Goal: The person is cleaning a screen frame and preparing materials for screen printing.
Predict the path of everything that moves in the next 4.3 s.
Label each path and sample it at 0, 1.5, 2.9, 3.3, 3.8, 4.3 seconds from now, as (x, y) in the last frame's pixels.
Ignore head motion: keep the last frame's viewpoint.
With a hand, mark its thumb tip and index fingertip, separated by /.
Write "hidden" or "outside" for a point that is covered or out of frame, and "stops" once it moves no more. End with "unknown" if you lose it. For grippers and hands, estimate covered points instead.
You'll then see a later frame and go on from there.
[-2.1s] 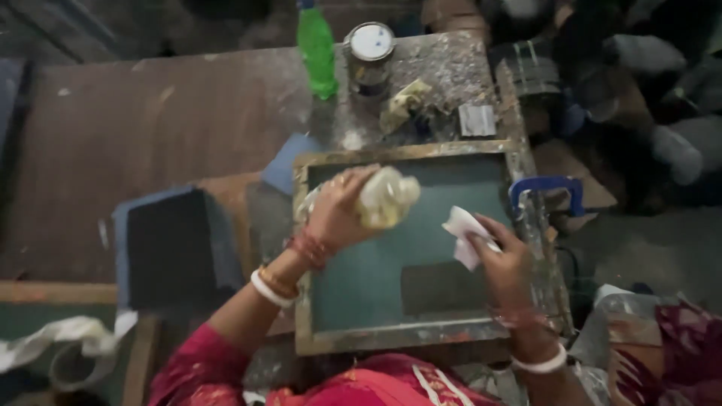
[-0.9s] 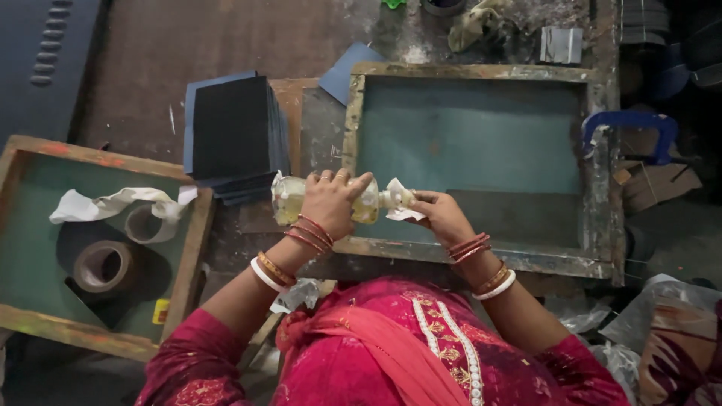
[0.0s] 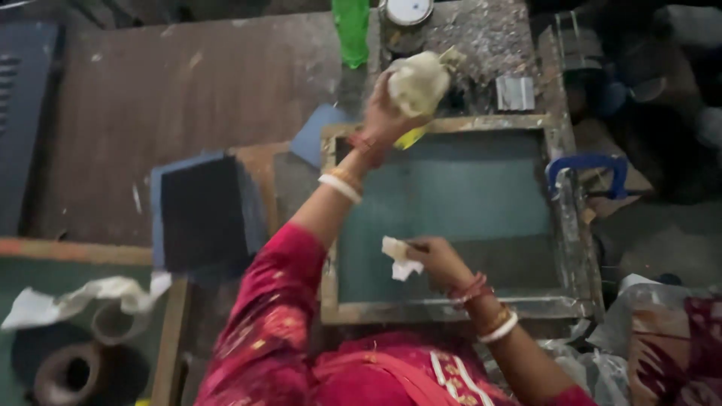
clear plastic bottle of yellow liquid: (414, 96) (448, 114) stops
small white wiping rag: (400, 257) (393, 223) (391, 260) (402, 216) stops
wooden screen frame with green mesh: (453, 219) (440, 229) stops
left hand: (428, 117)/(397, 71) (313, 310)/(316, 301) (318, 318)/(322, 305) stops
right hand: (407, 254)/(401, 252) (406, 226)/(400, 214) (404, 260)/(394, 259) (407, 222)/(401, 220) (405, 225)/(406, 221) (412, 219)/(402, 216)

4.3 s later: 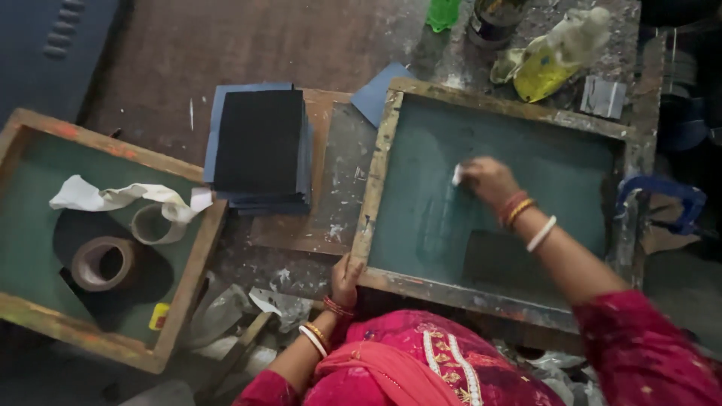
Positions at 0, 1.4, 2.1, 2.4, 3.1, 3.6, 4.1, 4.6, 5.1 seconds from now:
small white wiping rag: (459, 175) (442, 235) (466, 172) (470, 169) (447, 244) (457, 194) (471, 170) (456, 212) (445, 256)
right hand: (467, 180)/(457, 175) (447, 241)/(438, 236) (466, 191)/(462, 185) (470, 183)/(467, 180) (456, 244)/(443, 243) (468, 211)/(445, 200) (473, 197)/(461, 179) (461, 203)/(458, 195) (455, 251)/(444, 243)

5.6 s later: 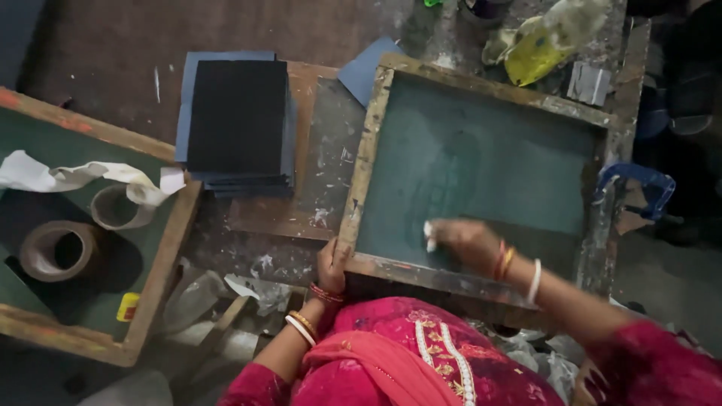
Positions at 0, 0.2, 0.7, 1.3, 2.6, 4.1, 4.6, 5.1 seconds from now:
small white wiping rag: (431, 235) (454, 160) (462, 165) (418, 234) (387, 188) (394, 196) (449, 168) (452, 153)
right hand: (448, 225)/(434, 222) (457, 176)/(448, 170) (461, 181)/(459, 177) (437, 221)/(422, 221) (408, 191)/(390, 188) (407, 203)/(397, 199) (450, 176)/(447, 175) (444, 159)/(448, 157)

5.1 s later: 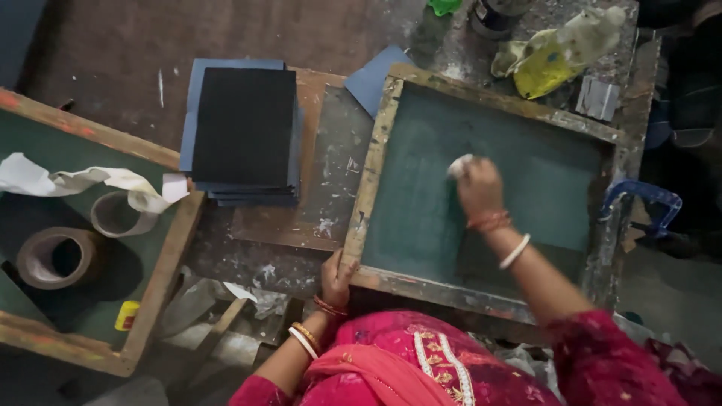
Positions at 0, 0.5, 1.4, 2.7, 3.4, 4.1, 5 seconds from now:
small white wiping rag: (459, 167) (456, 159) (461, 154) (444, 186) (397, 212) (431, 123) (452, 155)
right hand: (451, 173)/(455, 171) (448, 169)/(446, 166) (460, 171)/(457, 167) (442, 188)/(445, 177) (409, 216)/(390, 214) (429, 150)/(415, 139) (460, 170)/(446, 162)

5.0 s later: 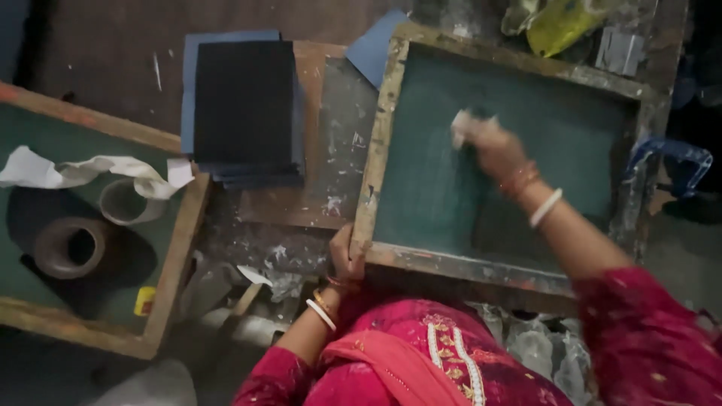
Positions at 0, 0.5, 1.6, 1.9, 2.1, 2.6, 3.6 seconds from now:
small white wiping rag: (464, 127) (453, 198) (429, 119) (404, 219) (426, 113) (508, 286) hidden
wooden screen frame with green mesh: (505, 161) (505, 155) (511, 163) (514, 153) (516, 163) (515, 167) (634, 208)
left hand: (366, 239)/(363, 230) (366, 236)/(364, 222) (367, 239)/(364, 230) (367, 237)/(363, 225) (370, 240)/(366, 227) (371, 246)/(366, 224) (444, 333)/(427, 273)
right hand: (473, 144)/(457, 136) (459, 197)/(455, 185) (435, 144)/(427, 143) (420, 218)/(406, 218) (432, 133)/(420, 130) (511, 289)/(504, 279) (429, 249)/(423, 243)

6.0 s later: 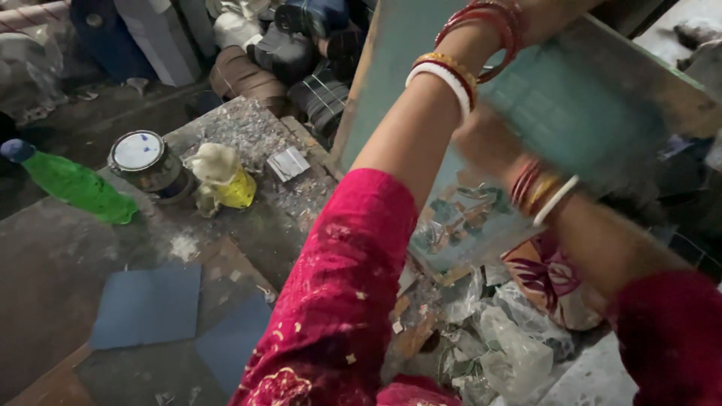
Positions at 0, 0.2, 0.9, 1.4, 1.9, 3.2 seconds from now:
small white wiping rag: hidden hidden (561, 71) (486, 320) (363, 289) (186, 307)
wooden screen frame with green mesh: (508, 118) (519, 111) (495, 120) (464, 132) (277, 254) (269, 246)
left hand: (595, 4)/(583, 7) outside unknown
right hand: (461, 130)/(463, 125) (449, 130)/(450, 112) (529, 107)/(532, 98) (509, 331)/(493, 321) (379, 288)/(372, 277) (204, 307)/(187, 316)

